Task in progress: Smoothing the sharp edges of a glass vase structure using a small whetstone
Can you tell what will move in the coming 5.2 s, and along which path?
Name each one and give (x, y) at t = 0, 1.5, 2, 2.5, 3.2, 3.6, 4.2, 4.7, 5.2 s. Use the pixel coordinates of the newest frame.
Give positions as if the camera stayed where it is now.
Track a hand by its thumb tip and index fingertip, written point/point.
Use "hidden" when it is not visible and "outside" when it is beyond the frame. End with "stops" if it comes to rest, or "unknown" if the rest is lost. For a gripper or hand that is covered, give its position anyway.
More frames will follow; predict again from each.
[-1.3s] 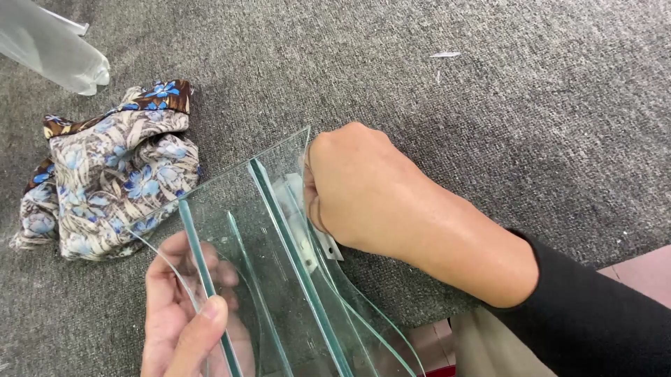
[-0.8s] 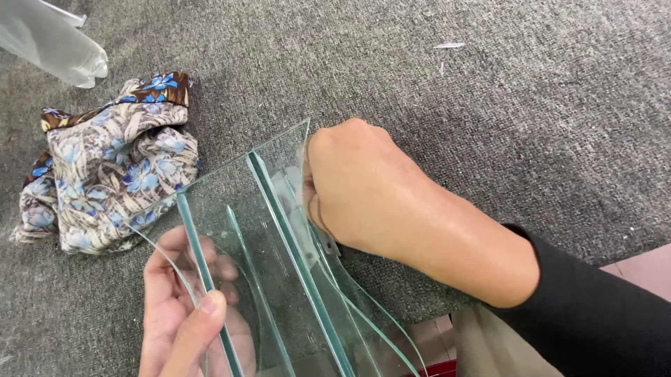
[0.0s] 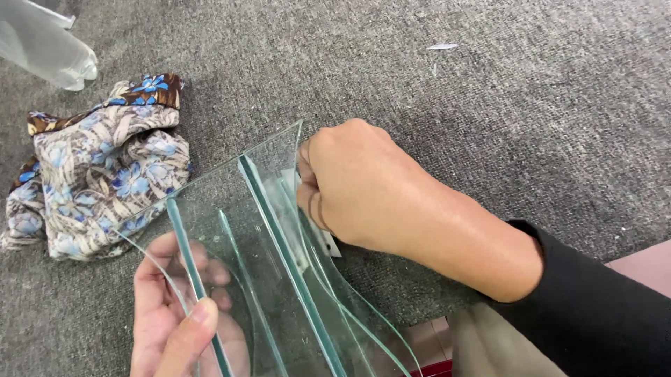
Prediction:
steel utility blade: (315, 218) (307, 205) (303, 209) (313, 219) (313, 221) (317, 220) (325, 230) (334, 241) (337, 240)
right hand: (316, 185)/(331, 200) (323, 180)/(320, 202) (328, 181)/(321, 205) (328, 183)/(321, 202) (351, 198)/(318, 221) (319, 196)/(323, 218) (316, 207)/(319, 224) (320, 219)/(334, 234) (328, 217)/(335, 236)

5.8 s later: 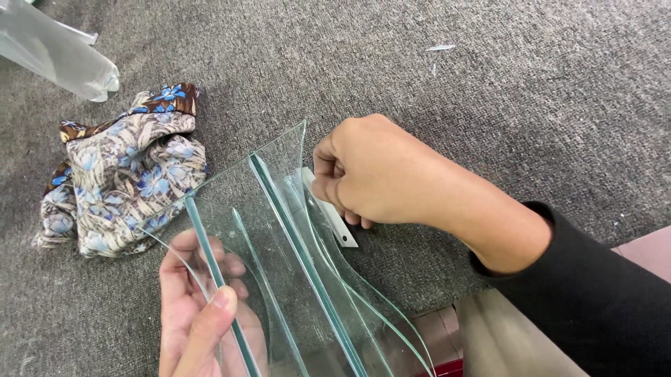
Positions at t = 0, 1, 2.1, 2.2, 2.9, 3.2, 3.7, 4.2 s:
steel utility blade: (329, 208) (323, 228) (323, 202) (315, 213) (320, 207) (323, 194) (319, 206) (319, 210)
right hand: (319, 189)/(333, 209) (320, 201)/(344, 221) (319, 175)/(328, 200) (330, 185)/(315, 210) (328, 172)/(320, 198) (333, 153)/(326, 181) (342, 177)/(321, 202) (332, 180)/(320, 201)

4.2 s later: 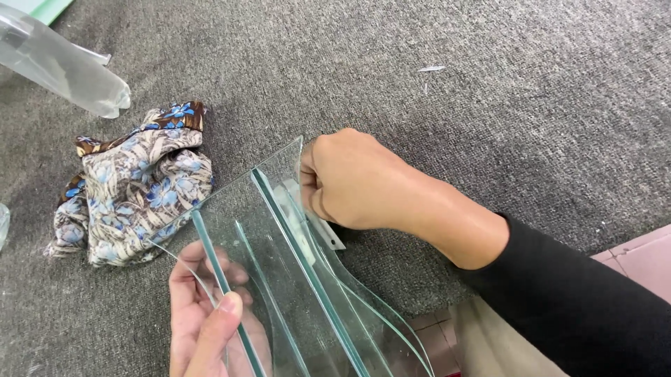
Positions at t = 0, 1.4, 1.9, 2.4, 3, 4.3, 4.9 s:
steel utility blade: (320, 218) (321, 241) hidden hidden hidden hidden hidden
left hand: (236, 300)/(202, 247) (233, 307)/(196, 253) (232, 313)/(196, 255) (233, 310)/(197, 255) (234, 305)/(197, 254) stops
right hand: (332, 190)/(321, 209) (312, 211)/(325, 228) (303, 232)/(302, 219) (332, 270)/(309, 249) (338, 274)/(310, 250) (335, 280)/(306, 243) (333, 235)/(281, 224)

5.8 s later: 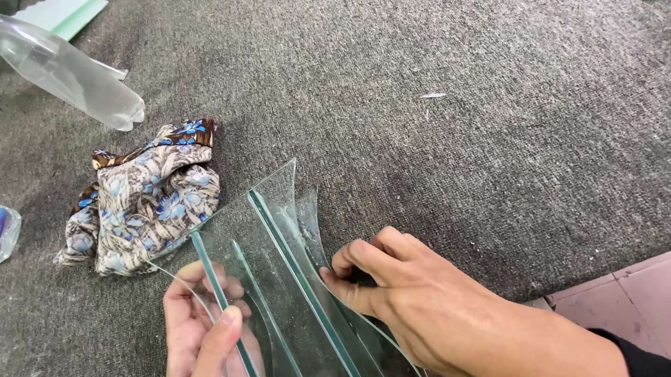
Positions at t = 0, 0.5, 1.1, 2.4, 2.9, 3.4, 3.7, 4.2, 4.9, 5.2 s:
left hand: (234, 314)/(201, 268) (232, 312)/(200, 266) (232, 311)/(200, 265) (244, 338)/(205, 278) (239, 339)/(198, 281) (242, 338)/(202, 281) (242, 347)/(203, 289) (237, 340)/(197, 283) (234, 319)/(205, 277) (232, 322)/(205, 277)
right hand: (358, 310)/(319, 277) (321, 227)/(277, 205) (364, 171)/(314, 155) (344, 185)/(292, 178) (294, 231)/(298, 220) (391, 221)/(407, 238) (323, 162)/(339, 147) (329, 169)/(323, 147) (339, 288)/(336, 294) (338, 286)/(327, 269)

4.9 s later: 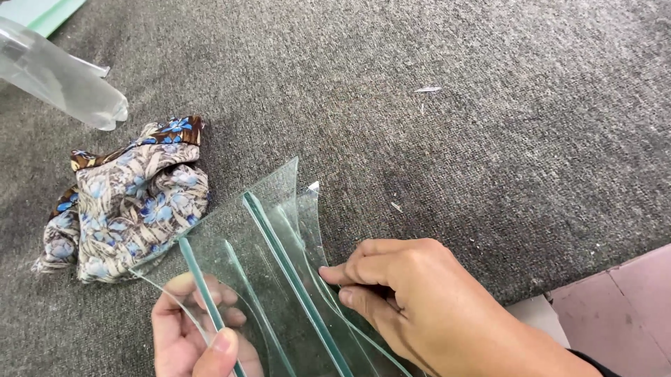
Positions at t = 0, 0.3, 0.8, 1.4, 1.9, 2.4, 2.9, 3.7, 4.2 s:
steel utility blade: hidden hidden hidden hidden hidden (322, 270) (315, 259) (306, 245) (335, 284)
right hand: (337, 290)/(334, 296) (336, 287)/(324, 270) (329, 293)/(316, 282) (339, 301)/(315, 282) (339, 278)/(307, 284) (327, 245)/(294, 257) (329, 237)/(284, 223) (327, 226)/(278, 210) (353, 263)/(303, 249)

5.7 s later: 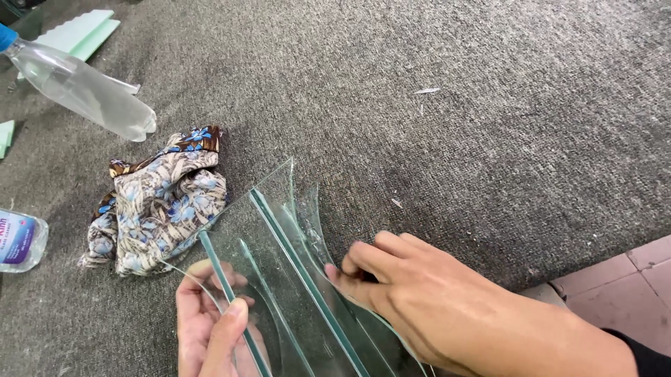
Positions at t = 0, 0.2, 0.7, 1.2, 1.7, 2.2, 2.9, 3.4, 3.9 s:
clear glass vase: (286, 303) (283, 303) (290, 304) (284, 302) (270, 318) (277, 338) (272, 352) (261, 310) (262, 323)
left hand: (241, 303)/(218, 264) (240, 306)/(213, 263) (244, 304)/(219, 263) (241, 317)/(207, 274) (239, 362)/(192, 311) (255, 373)/(201, 322) outside/(199, 302) (181, 323)/(198, 263) (188, 245)/(189, 207)
right hand: (358, 305)/(325, 276) (337, 237)/(298, 206) (390, 199)/(310, 178) (389, 235)/(367, 277) (380, 277)/(395, 311) (377, 209)/(283, 212) (345, 156)/(361, 155) unknown

